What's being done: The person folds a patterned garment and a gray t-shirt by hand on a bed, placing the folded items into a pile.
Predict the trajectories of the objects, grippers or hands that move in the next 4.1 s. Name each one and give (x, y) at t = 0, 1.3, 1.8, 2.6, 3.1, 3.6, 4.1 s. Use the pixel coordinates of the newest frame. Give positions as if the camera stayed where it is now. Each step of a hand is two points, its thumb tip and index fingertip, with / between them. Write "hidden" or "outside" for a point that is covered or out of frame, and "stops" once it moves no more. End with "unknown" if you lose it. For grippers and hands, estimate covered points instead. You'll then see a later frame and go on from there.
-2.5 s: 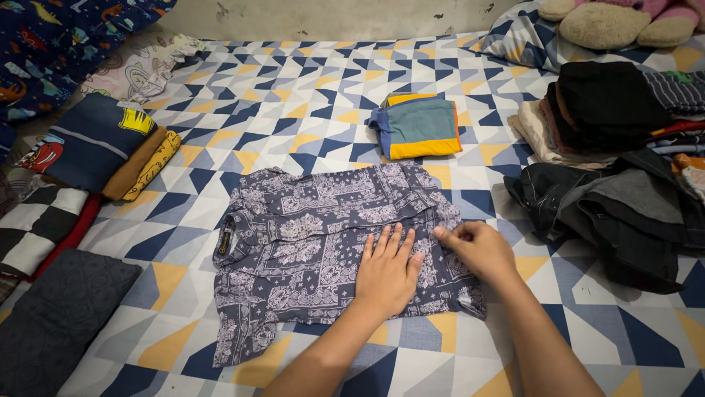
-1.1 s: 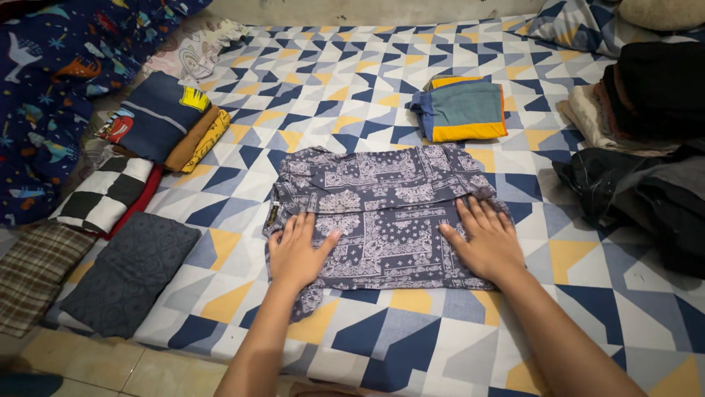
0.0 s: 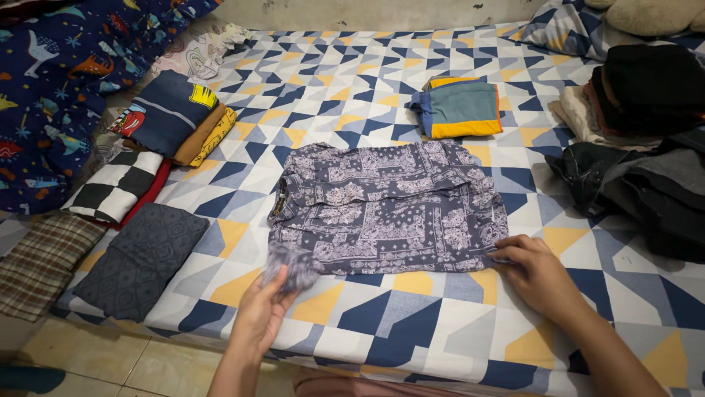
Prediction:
purple-gray paisley patterned shirt: (386, 210) (393, 183) (419, 164) (370, 143) (367, 199) (366, 206) (369, 223)
left hand: (285, 271)/(290, 265) (298, 196)/(292, 197) (243, 136)/(253, 119) (258, 204)/(275, 203) (331, 232)/(332, 230) (302, 200)/(303, 202) (298, 161)/(288, 167)
right hand: (501, 269)/(492, 254) (514, 197)/(501, 185) (629, 82)/(607, 64) (509, 180)/(476, 157) (426, 209)/(419, 193) (427, 184)/(430, 177) (404, 153)/(390, 132)

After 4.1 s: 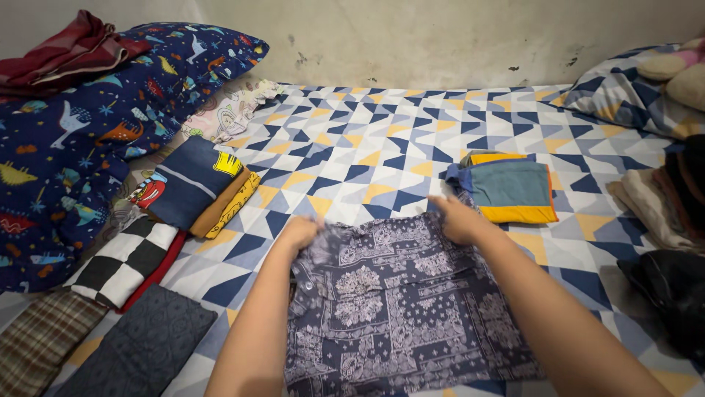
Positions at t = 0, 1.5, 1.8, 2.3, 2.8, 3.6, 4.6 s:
purple-gray paisley patterned shirt: (402, 303) (411, 289) (410, 289) (411, 310) (409, 318) (411, 295) (405, 293)
left hand: (324, 223)/(314, 226) (306, 260)/(297, 280) (284, 266)/(273, 277) (304, 352)/(285, 339) outside (284, 356)/(289, 359) (297, 326)/(288, 330)
right hand: (447, 224)/(431, 198) (468, 334)/(462, 281) (505, 366)/(474, 326) (535, 381)/(497, 343) (574, 367)/(538, 342) (557, 299)/(550, 299) (516, 279)/(537, 272)

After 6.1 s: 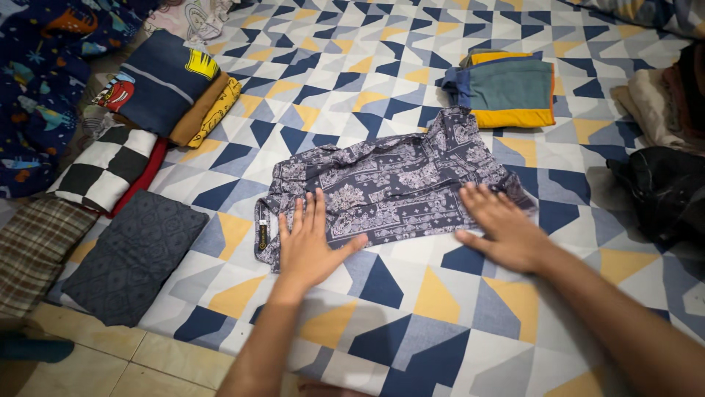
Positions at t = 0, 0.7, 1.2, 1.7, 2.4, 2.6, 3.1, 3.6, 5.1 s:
purple-gray paisley patterned shirt: (391, 193) (399, 212) (401, 216) (392, 214) (395, 217) (395, 215) (390, 217) (391, 216) (399, 219)
left hand: (364, 243)/(315, 193) (312, 276)/(315, 223) (374, 199)/(353, 171) (378, 195)/(348, 165) (423, 183)/(409, 158) (422, 182)/(409, 158) (396, 172)/(386, 149) (382, 177)/(380, 158) (297, 238)/(310, 223)
right hand: (459, 231)/(461, 187) (537, 269)/(511, 233) (454, 180)/(458, 159) (483, 164)/(495, 166) (461, 147)/(457, 156) (471, 140)/(462, 136) (478, 151)/(490, 135) (385, 178)/(397, 155) (490, 190)/(477, 175)

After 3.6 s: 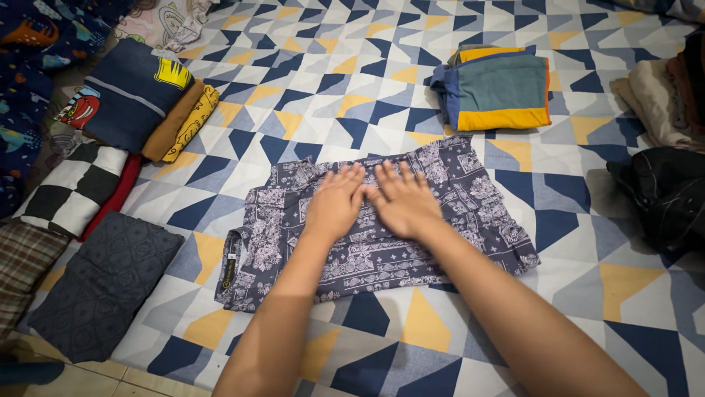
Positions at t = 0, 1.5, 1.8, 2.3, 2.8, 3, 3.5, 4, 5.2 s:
purple-gray paisley patterned shirt: (374, 229) (379, 239) (378, 245) (385, 241) (375, 235) (371, 238) (378, 236) (377, 242) (377, 252)
left hand: (363, 188)/(361, 166) (267, 265)/(281, 248) (306, 214)/(305, 206) (345, 243)/(342, 210) (266, 207)/(286, 197) (241, 197)/(278, 195) (235, 229)/(226, 218) (258, 261)/(239, 241) (252, 218)/(231, 210)
right hand: (365, 190)/(379, 163) (478, 201)/(464, 185) (480, 197)/(472, 188) (346, 232)/(342, 202) (435, 188)/(444, 161) (433, 191)/(443, 163) (434, 193)/(443, 165) (314, 278)/(295, 258) (314, 299)/(298, 285)

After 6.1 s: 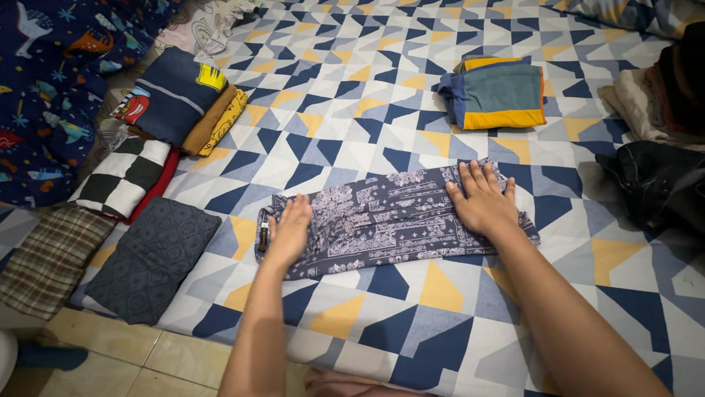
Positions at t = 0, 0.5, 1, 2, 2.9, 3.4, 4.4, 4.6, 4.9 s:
purple-gray paisley patterned shirt: (394, 221) (411, 217) (447, 217) (448, 211) (447, 213) (454, 215) (447, 212) stops
left hand: (310, 210)/(306, 193) (322, 230)/(280, 197) (378, 204)/(373, 186) (390, 223)/(369, 198) (389, 258)/(413, 226) (441, 217)/(435, 190) (455, 221)/(421, 185) (461, 227)/(423, 186) (464, 232)/(423, 188)
right hand: (450, 186)/(464, 164) (387, 234)/(382, 217) (424, 227)/(432, 187) (448, 199)/(467, 164) (471, 222)/(468, 223) (474, 252)/(482, 245) (452, 170)/(462, 175) (447, 174)/(461, 176) (467, 181)/(473, 174)

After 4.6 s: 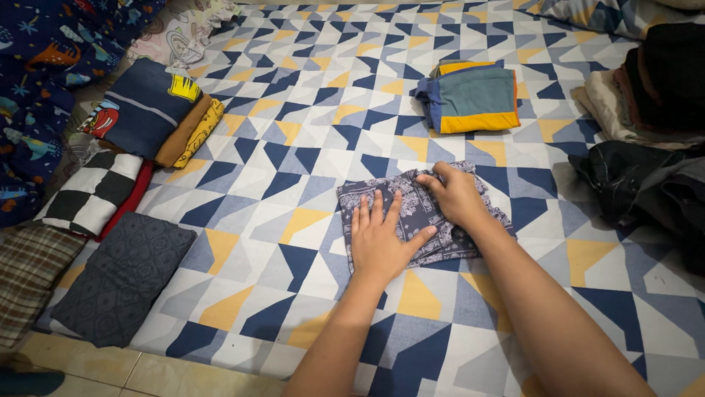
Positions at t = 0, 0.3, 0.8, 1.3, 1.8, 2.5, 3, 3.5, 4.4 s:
purple-gray paisley patterned shirt: (419, 215) (420, 220) (419, 221) (424, 220) (425, 218) (469, 204) (476, 201) (470, 208) (464, 216)
left hand: (434, 232)/(396, 192) (437, 236)/(397, 194) (416, 219)/(391, 191) (402, 237)/(378, 193) (372, 224)/(342, 211) (455, 189)/(472, 175) (499, 194)/(484, 172) (481, 187)/(475, 173) (499, 231)/(477, 186)
right hand: (420, 179)/(435, 182) (439, 186)/(446, 179) (455, 233)/(456, 178) (388, 201)/(396, 180) (386, 201)/(404, 177) (447, 189)/(434, 178) (481, 190)/(455, 176) (489, 186)/(466, 172) (462, 188)/(455, 171)

